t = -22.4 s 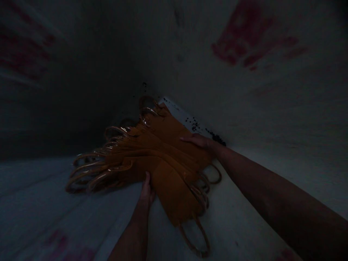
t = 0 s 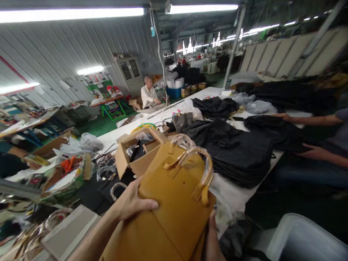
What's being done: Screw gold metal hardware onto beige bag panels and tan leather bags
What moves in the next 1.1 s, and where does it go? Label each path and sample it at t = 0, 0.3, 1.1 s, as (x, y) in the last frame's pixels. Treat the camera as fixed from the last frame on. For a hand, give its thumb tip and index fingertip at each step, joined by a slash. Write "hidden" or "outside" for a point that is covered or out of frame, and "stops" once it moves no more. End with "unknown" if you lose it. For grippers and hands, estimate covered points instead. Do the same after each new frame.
stack of tan leather bag panels with handles: (166, 214) (169, 173) (163, 166)
left hand: (157, 203)/(157, 179) (167, 159)/(171, 153) (166, 151)/(162, 149)
right hand: (210, 208)/(185, 203) (197, 170)/(193, 168) unknown

